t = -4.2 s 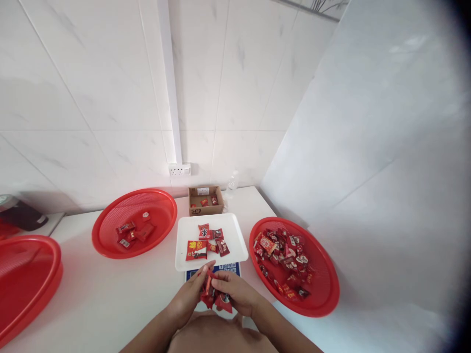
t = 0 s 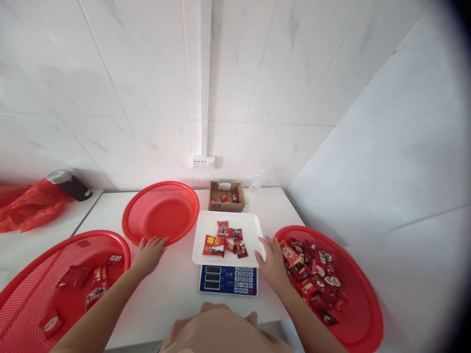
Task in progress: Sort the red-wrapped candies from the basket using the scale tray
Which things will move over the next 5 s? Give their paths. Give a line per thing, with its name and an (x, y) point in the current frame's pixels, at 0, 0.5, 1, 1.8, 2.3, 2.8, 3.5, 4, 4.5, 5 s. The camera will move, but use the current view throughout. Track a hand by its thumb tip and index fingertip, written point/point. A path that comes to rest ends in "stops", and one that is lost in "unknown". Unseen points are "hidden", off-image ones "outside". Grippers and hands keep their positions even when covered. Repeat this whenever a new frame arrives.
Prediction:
red and yellow candy packet: (214, 246) (218, 247) (217, 246) (231, 244) (223, 237) (223, 247) (165, 226) (168, 230) stops
dark red candy packet: (241, 249) (239, 246) (245, 244) (241, 248) (246, 237) (238, 246) (164, 217) (149, 219) stops
small red candy: (230, 245) (230, 245) (230, 245) hidden hidden hidden (228, 248) (226, 249) (195, 231) (164, 214)
left hand: (166, 247)/(168, 239) (214, 254)/(219, 237) (225, 247)/(219, 236) (238, 249)/(238, 242) (226, 233)/(230, 231) (228, 236)/(233, 233) (161, 220)/(167, 217) (220, 247)/(218, 246) (187, 224)/(186, 221) (230, 234)/(231, 222)
right hand: (258, 251)/(258, 240) (245, 253)/(237, 244) (245, 249)/(246, 241) (241, 253)/(240, 240) (249, 247)/(247, 232) (236, 254)/(229, 241) (234, 247)/(229, 237) (232, 253)/(226, 249) (234, 245)/(230, 236) (237, 241)/(230, 230)

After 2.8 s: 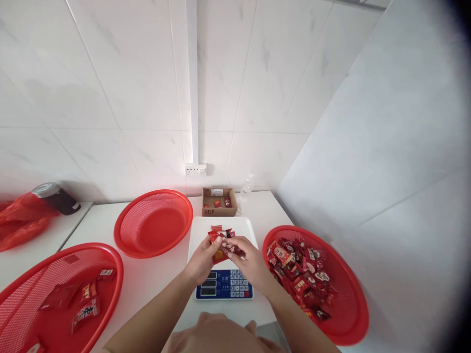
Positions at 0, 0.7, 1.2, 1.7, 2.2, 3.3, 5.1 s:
red and yellow candy packet: (218, 249) (159, 234) (163, 239) stops
dark red candy packet: (232, 248) (158, 226) (143, 228) stops
small red candy: hidden (223, 252) (221, 253) (190, 237) (159, 221) (159, 221) hidden
red and white candy packet: (216, 229) (216, 229) (216, 229) (216, 229) hidden (208, 274) (168, 215)
red and black candy packet: (230, 236) (230, 236) (230, 236) (230, 236) (226, 239) (219, 270) (155, 214)
left hand: (221, 236)/(226, 234) (156, 227)/(162, 224) (215, 251)/(213, 250) (181, 230)/(181, 227) (224, 237)/(225, 226) (219, 261)/(215, 264) (213, 266)/(212, 263)
right hand: (230, 254)/(223, 241) (228, 250)/(224, 240) (227, 256)/(221, 252) (228, 248)/(224, 239) (231, 244)/(225, 234) (215, 277)/(212, 255) unknown

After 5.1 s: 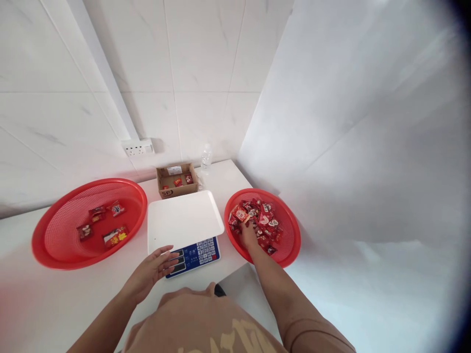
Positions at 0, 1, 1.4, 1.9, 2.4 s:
dark red candy packet: hidden (150, 227) (149, 225) (168, 223) (168, 223)
red and black candy packet: hidden (205, 212) (202, 212) (196, 226) (192, 233)
small orange-red candy: hidden (201, 228) (200, 227) (190, 240) (174, 264)
left hand: (171, 251)/(172, 247) (167, 257)/(165, 248) (163, 241)/(162, 226) (192, 247)/(192, 236) (173, 251)/(178, 260)

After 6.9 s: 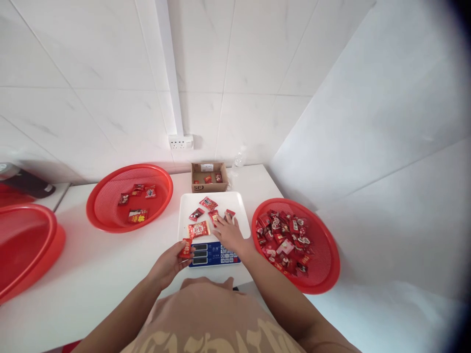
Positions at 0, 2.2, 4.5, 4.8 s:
small red mesh basket: (130, 197) (130, 197) (132, 199) (136, 205)
left hand: (186, 243)/(190, 244) (179, 234)/(178, 227) (115, 219)/(105, 216) (149, 232)/(152, 232)
right hand: (212, 231)/(210, 222) (251, 245)/(255, 231) stops

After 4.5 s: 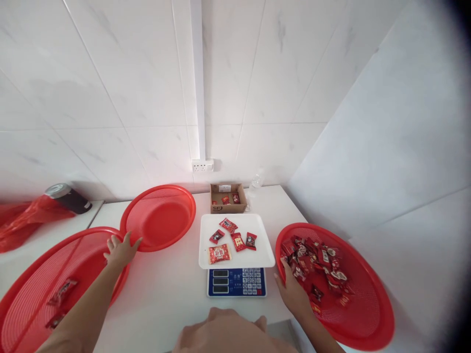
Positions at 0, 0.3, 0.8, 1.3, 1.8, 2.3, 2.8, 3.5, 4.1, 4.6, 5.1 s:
dark red candy packet: (216, 236) (216, 236) (216, 236) (216, 236) (218, 234) (221, 234) (209, 230) (192, 225) (192, 225) hidden hidden
red candy with yellow lettering: (238, 241) (238, 241) (238, 241) (238, 241) (238, 241) (238, 241) (237, 240) (207, 238) (153, 224) stops
red and black candy packet: (251, 240) (251, 240) (251, 240) (251, 240) (251, 240) (251, 240) (250, 238) (212, 244) (175, 213) stops
large orange-red candy packet: (219, 254) (219, 254) (219, 254) (224, 252) (222, 242) (223, 240) (205, 238) (180, 235) stops
red and white candy packet: (228, 226) (228, 226) (228, 226) (228, 226) (228, 226) (228, 226) (228, 226) (228, 225) (215, 241) (186, 237) (158, 234)
left hand: (143, 236)/(134, 233) (173, 252)/(174, 252) (192, 236)/(190, 230) (224, 258)/(223, 247) (220, 248)/(220, 239) (219, 242)/(223, 237) (198, 223)/(195, 215) (214, 229)/(213, 232) (227, 243)/(230, 243) (181, 228)/(189, 225) (212, 245)/(216, 241)
right hand: (278, 272)/(281, 259) (279, 272)/(282, 260) (278, 273)/(281, 259) (278, 273)/(281, 260) (279, 274)/(281, 260) (249, 251)/(250, 238) (240, 248)/(236, 237) (229, 238)/(229, 224) (223, 255)/(222, 239) (299, 285)/(312, 276) (307, 274)/(309, 269)

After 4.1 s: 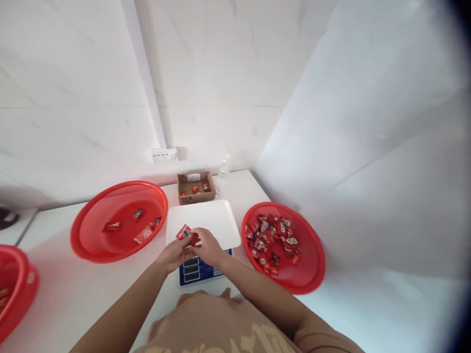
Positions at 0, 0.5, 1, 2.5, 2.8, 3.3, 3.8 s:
red and white candy packet: (185, 233) (152, 236) (119, 238) stops
red candy with white circle: hidden hidden hidden (182, 219) (182, 219) (189, 217) (193, 219)
left hand: (194, 234)/(197, 235) (142, 228)/(152, 223) (177, 240)/(182, 235) (191, 244)/(192, 236) (180, 239)/(186, 232) (181, 231)/(187, 221) (186, 230)/(193, 218)
right hand: (191, 247)/(189, 232) (262, 256)/(273, 246) (268, 246)/(270, 241) (206, 240)/(201, 235) (200, 249)/(193, 241) (215, 240)/(208, 232) (207, 243)/(199, 238)

